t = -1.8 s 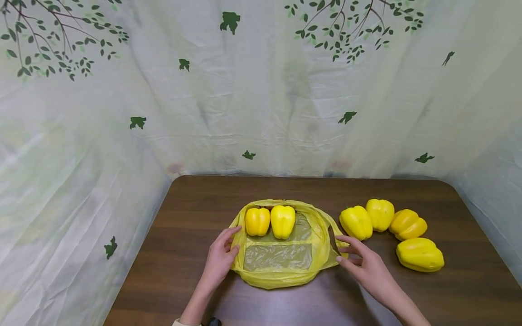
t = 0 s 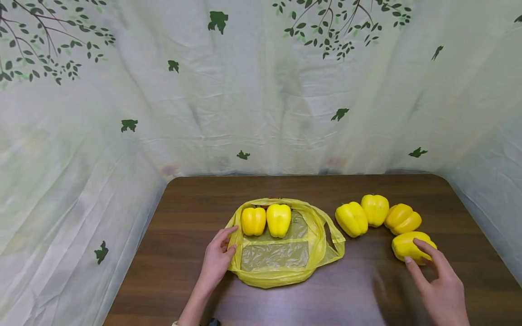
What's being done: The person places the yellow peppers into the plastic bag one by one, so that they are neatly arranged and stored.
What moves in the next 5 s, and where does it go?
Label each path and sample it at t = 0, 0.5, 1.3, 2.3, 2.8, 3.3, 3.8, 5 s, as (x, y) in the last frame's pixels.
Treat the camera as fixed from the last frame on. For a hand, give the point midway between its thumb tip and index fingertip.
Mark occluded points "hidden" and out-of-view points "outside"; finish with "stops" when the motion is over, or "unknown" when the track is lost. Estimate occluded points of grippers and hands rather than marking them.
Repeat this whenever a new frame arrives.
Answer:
yellow bell pepper: (414, 247) (415, 247) (418, 247) (415, 249) (415, 250) (405, 254) (391, 249) (372, 238)
right hand: (398, 248) (416, 244) (421, 243) (414, 240) (412, 244) (401, 247) (388, 243) (367, 232)

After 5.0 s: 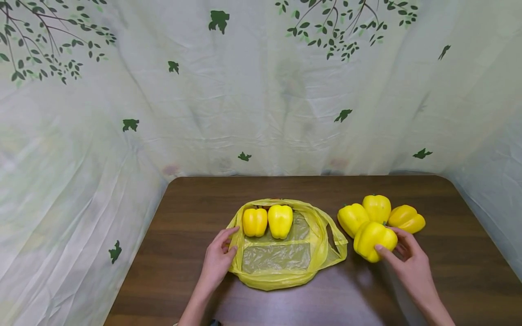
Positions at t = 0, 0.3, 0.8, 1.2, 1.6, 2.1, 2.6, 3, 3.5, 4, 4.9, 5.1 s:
yellow bell pepper: (374, 241) (369, 237) (361, 231) (352, 226) (343, 225) (332, 225) (323, 223) (313, 223) (308, 220) (306, 224) stops
right hand: (370, 235) (364, 231) (355, 225) (345, 222) (336, 220) (323, 219) (312, 218) (302, 217) (298, 215) (296, 218) stops

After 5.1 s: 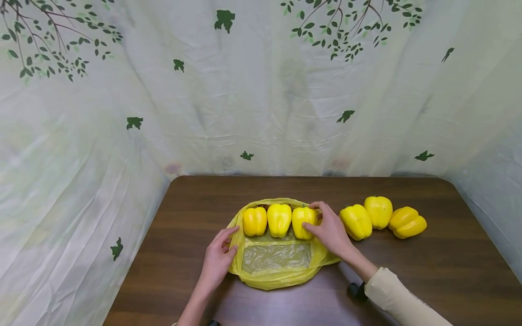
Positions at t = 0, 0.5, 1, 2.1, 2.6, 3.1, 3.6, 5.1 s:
yellow bell pepper: (356, 222) (356, 222) (356, 222) (355, 221) (353, 221) (350, 221) (348, 221) (344, 218)
right hand: (295, 216) (298, 216) (315, 223) (341, 218) (340, 215) (341, 216) (339, 215) (337, 212)

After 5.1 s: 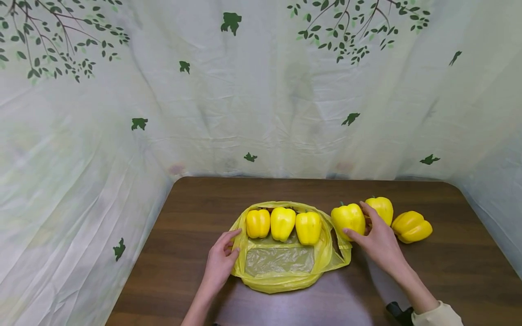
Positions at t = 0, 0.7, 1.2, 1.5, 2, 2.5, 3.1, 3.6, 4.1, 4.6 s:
yellow bell pepper: (348, 222) (336, 225) (326, 228) (316, 231) (302, 238) (291, 241) (275, 248) (267, 253) (262, 255) (255, 259)
right hand: (341, 215) (327, 218) (316, 222) (307, 226) (294, 233) (283, 235) (268, 241) (260, 246) (253, 247) (249, 251)

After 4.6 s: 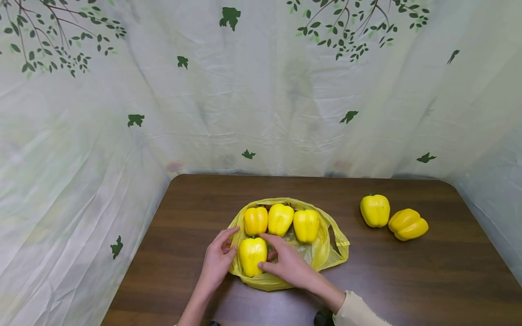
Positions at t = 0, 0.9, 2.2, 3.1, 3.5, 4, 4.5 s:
right hand: (247, 249) (250, 247) (281, 246) (311, 243) (326, 240) (343, 236) (361, 234)

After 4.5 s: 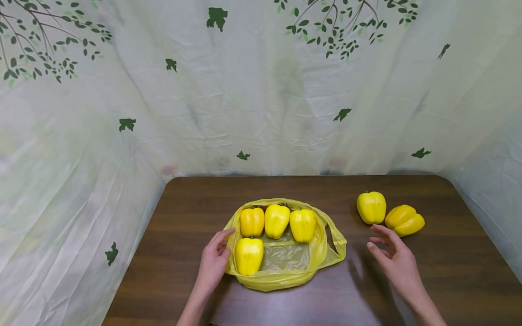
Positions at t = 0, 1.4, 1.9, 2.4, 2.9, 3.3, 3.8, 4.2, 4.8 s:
right hand: (358, 233) (395, 228) (404, 222) (405, 216) (405, 216) (405, 218) (401, 219) (400, 219) (400, 224)

